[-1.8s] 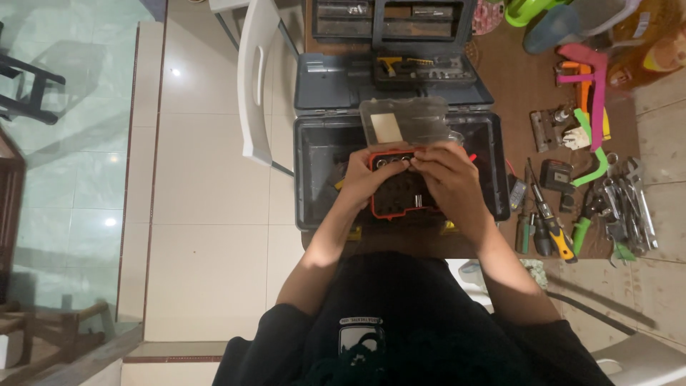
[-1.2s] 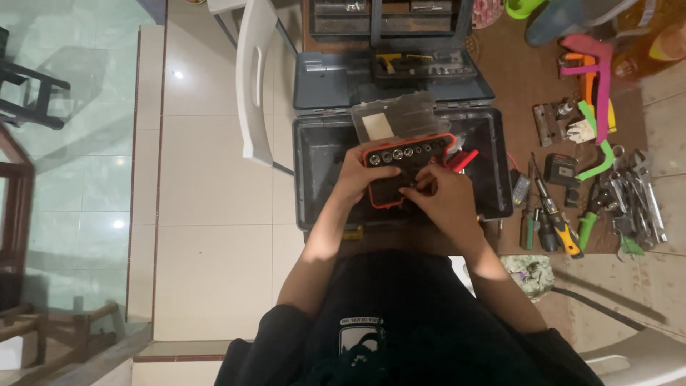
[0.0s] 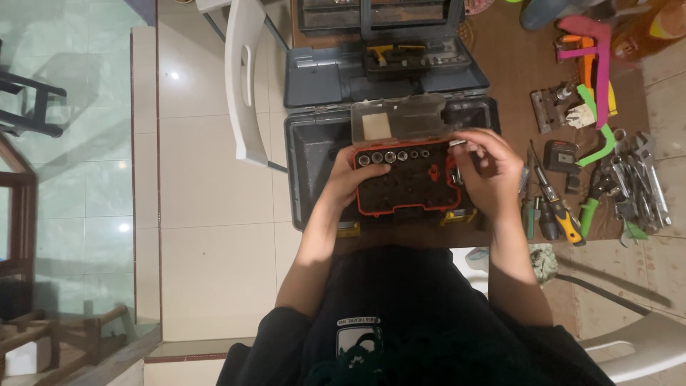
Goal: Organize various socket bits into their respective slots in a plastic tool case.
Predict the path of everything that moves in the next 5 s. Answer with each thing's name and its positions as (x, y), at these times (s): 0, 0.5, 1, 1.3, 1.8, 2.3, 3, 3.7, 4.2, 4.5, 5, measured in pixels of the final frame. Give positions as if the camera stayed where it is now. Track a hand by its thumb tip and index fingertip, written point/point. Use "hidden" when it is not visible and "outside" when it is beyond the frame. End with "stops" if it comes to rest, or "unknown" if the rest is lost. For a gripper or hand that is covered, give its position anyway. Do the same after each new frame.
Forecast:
orange socket case with clear lid: (406, 176) (409, 178) (412, 179) (413, 180) (416, 183) (419, 187) (416, 185) (412, 186) (408, 185) (404, 182) (369, 153)
chrome socket bit: (458, 143) (424, 151) (391, 158) (401, 156) (418, 151) (436, 146) (464, 156) (446, 162) (443, 164) (436, 161) (392, 128)
small chrome socket bit: (424, 153) (421, 154) hidden hidden hidden hidden (440, 161) (434, 161) (430, 163) (426, 161) (360, 132)
left hand: (396, 169)/(390, 143) (405, 188)/(400, 140) (401, 193)/(399, 154) (401, 192)/(397, 157) (410, 197)/(408, 156) (413, 201)/(408, 162) (400, 197)/(396, 160) (402, 196)/(398, 148) (397, 198)/(397, 148) (390, 198)/(391, 150) (352, 169)/(343, 136)
right hand: (450, 148)/(452, 137) (435, 155)/(419, 142) (396, 163)/(391, 152) (391, 167)/(386, 148) (390, 167)/(384, 158) (423, 164)/(416, 128) (473, 159)/(470, 141) (446, 166)/(447, 142) (446, 165)/(462, 141) (438, 167)/(454, 130) (484, 123)/(462, 98)

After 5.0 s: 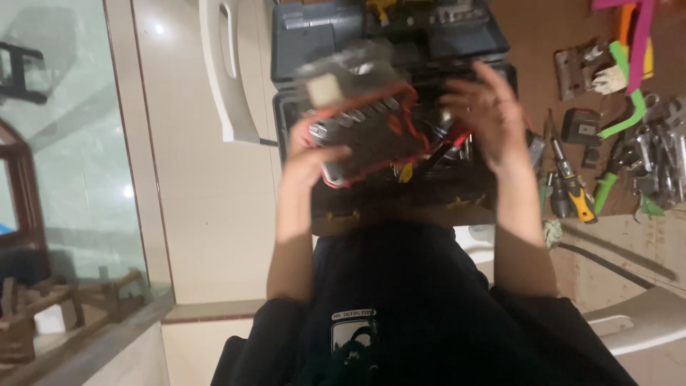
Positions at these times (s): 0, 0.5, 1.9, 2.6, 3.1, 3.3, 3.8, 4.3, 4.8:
orange socket case with clear lid: (367, 133) (297, 109) (351, 144) (378, 161) (381, 166) (381, 166) (377, 152) (317, 131) (319, 135)
chrome socket bit: (392, 103) (305, 72) (378, 110) (413, 129) (417, 135) (418, 135) (411, 122) (338, 100) (340, 103)
chrome socket bit: hidden hidden (435, 105) (426, 125) (430, 134) (412, 126) (376, 109) (348, 96) (349, 99)
small chrome socket bit: (356, 109) (296, 80) (366, 113) (399, 130) (403, 136) (404, 136) (399, 124) (328, 104) (330, 108)
left hand: (347, 152)/(336, 114) (271, 111)/(258, 101) (336, 139)/(323, 114) (359, 153)/(351, 130) (371, 156)/(360, 129) (371, 155)/(360, 127) (365, 142)/(354, 116) (303, 129)/(293, 116) (305, 132)/(294, 119)
right hand: (501, 100)/(477, 65) (432, 141)/(430, 147) (441, 104)/(431, 94) (422, 126)/(425, 119) (424, 138)/(426, 125) (428, 139)/(433, 122) (427, 124)/(451, 82) (402, 162)/(402, 161) (391, 162)/(393, 160)

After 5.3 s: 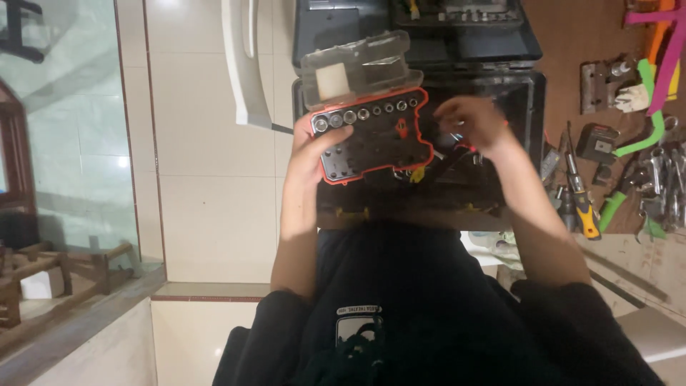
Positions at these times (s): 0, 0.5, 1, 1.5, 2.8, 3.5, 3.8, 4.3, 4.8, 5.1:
orange socket case with clear lid: (370, 135) (402, 139) (404, 144) (410, 144) (413, 155) (421, 158) (426, 163) (420, 164) (420, 162) (425, 168)
chrome socket bit: (402, 105) (436, 109) (442, 115) (455, 114) (441, 152) (453, 154) (458, 159) (458, 163) (457, 160) (460, 165)
chrome socket bit: (413, 102) hidden hidden hidden hidden hidden hidden (479, 132) (479, 131) (471, 131)
chrome socket bit: hidden hidden hidden hidden (493, 155) (490, 170) (487, 164) (481, 154) (476, 144) (471, 138)
small chrome socket bit: (389, 108) (425, 109) (427, 114) (433, 116) (439, 128) (451, 131) (455, 136) (451, 137) (449, 134) (456, 141)
left hand: (357, 125)/(348, 105) (384, 128)/(378, 110) (388, 133)/(381, 113) (392, 128)/(387, 112) (398, 142)/(390, 122) (411, 156)/(402, 113) (413, 170)/(411, 129) (410, 164)/(401, 121) (408, 161)/(395, 117) (413, 170)/(405, 125)
right hand: (452, 120)/(439, 115) (438, 114)/(437, 102) (441, 120)/(439, 109) (448, 119)/(460, 105) (450, 131)/(455, 127) (460, 129)/(469, 132) (463, 133)/(477, 132) (502, 138)/(503, 147) (471, 146)/(484, 144) (471, 137)/(480, 138)

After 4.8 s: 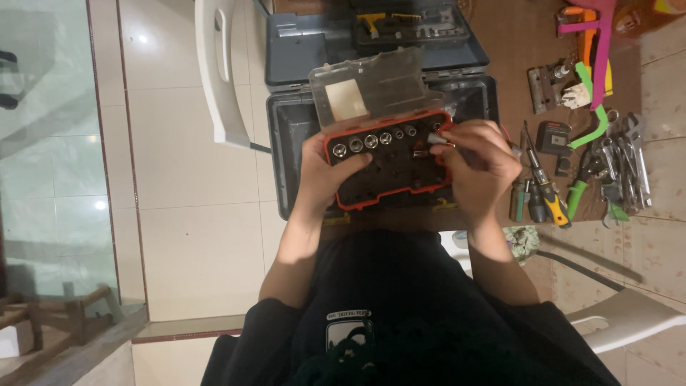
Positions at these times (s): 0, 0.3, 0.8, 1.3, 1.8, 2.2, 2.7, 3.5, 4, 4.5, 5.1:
chrome socket bit: (420, 153) (424, 157) (414, 153) (411, 147) (411, 148) (443, 126) (442, 135) (441, 150) (453, 151) (468, 125) (473, 135)
chrome socket bit: (436, 125) (430, 127) (421, 128) (423, 120) (425, 119) (426, 115) hidden hidden (430, 124) (428, 118) (433, 121)
chrome socket bit: (436, 138) (430, 132) (410, 130) (412, 122) (414, 122) (416, 118) (428, 127) (423, 127) (419, 127) (416, 121) (420, 125)
left hand: (377, 158)/(362, 119) (382, 165)/(371, 125) (376, 155)/(367, 116) (371, 151)/(356, 122) (377, 159)/(361, 126) (377, 168)/(362, 126) (385, 175)/(372, 132) (377, 172)/(368, 130) (373, 172)/(364, 131) (371, 165)/(364, 129) (371, 157)/(369, 133)
right hand: (432, 141)/(443, 137) (430, 131)/(437, 131) (414, 135)/(430, 116) (430, 127)/(462, 86) (406, 153)/(406, 140) (453, 126)/(443, 116) (453, 112)/(437, 112) (438, 159)/(440, 120) (459, 159)/(447, 137) (482, 122)/(461, 114) (499, 121)/(481, 127)

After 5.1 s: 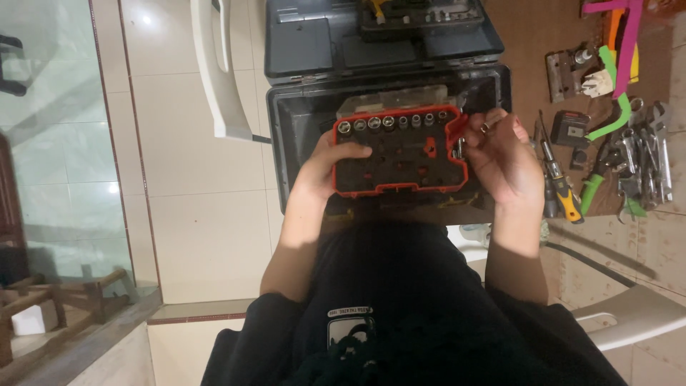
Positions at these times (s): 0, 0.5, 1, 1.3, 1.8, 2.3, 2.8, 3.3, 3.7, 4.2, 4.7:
orange socket case with clear lid: (399, 150) (403, 129) (408, 137) (409, 140) (401, 139) (402, 142) (405, 148) (405, 148) (406, 149) (377, 120) (290, 117)
chrome socket bit: (485, 128) (482, 101) (505, 111) (487, 111) (459, 111) (462, 108) (494, 132) (462, 113) (445, 115) (410, 84) (304, 83)
chrome socket bit: (443, 115) (446, 88) (445, 93) (445, 96) (445, 101) (450, 105) (456, 111) hidden hidden hidden (312, 77)
chrome socket bit: (429, 119) (432, 94) (443, 102) (446, 105) (428, 130) (431, 133) (435, 140) (436, 141) (436, 141) (411, 109) (311, 104)
small chrome socket bit: (416, 120) (418, 97) (430, 102) (433, 105) (420, 105) (425, 110) (429, 115) (431, 116) (430, 116) (398, 89) (295, 90)
left hand: (376, 153)/(374, 127) (378, 126)/(372, 113) (390, 137)/(385, 105) (396, 146)/(384, 108) (387, 149)/(372, 108) (392, 156)/(376, 113) (390, 161)/(377, 116) (386, 157)/(381, 116) (394, 162)/(383, 119) (372, 138)/(353, 96) (283, 135)/(260, 108)
right hand: (513, 113)/(493, 119) (496, 97)/(486, 87) (450, 108)/(454, 81) (446, 109)/(442, 97) (459, 130)/(455, 101) (443, 115)/(456, 102) (481, 138)/(498, 123) (460, 122)/(464, 106) (441, 115)/(448, 109) (467, 97)/(467, 66) (451, 161)/(443, 158)

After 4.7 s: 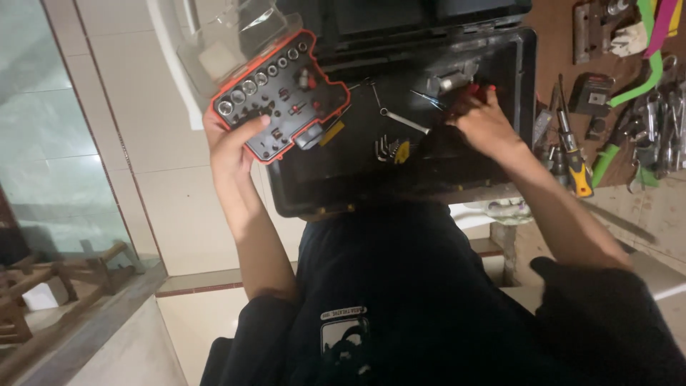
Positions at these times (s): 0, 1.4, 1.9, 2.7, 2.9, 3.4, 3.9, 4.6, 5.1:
orange socket case with clear lid: (279, 96) (402, 126) (394, 122) (377, 71) (356, 39) outside (370, 18) (368, 23) (371, 27)
chrome socket bit: (293, 54) (438, 94) (428, 85) (400, 23) (391, 4) outside outside outside outside
chrome socket bit: (302, 46) (451, 90) (440, 82) (412, 20) (403, 1) outside outside outside outside
chrome socket bit: (303, 79) (434, 120) (423, 113) (397, 47) (389, 27) outside (406, 6) (411, 17) (415, 24)
small chrome socket bit: (283, 62) (425, 97) (414, 88) (398, 39) outside (449, 18) (451, 22) (458, 6) hidden
red-handled pliers: (467, 102) hidden hidden (398, 141) stops
left hand: (273, 118)/(243, 86) (392, 142)/(376, 88) (376, 132)/(363, 96) (369, 74)/(354, 40) (351, 38)/(336, 10) (337, 3)/outside (364, 23)/outside (362, 23)/outside (358, 39)/outside
right hand: (462, 132)/(453, 129) (429, 123)/(427, 123) (528, 78)/(507, 115) (406, 38)/(398, 25) outside (450, 15)/(446, 8) (449, 21)/(446, 15) (454, 1)/outside (451, 139)/(455, 143)

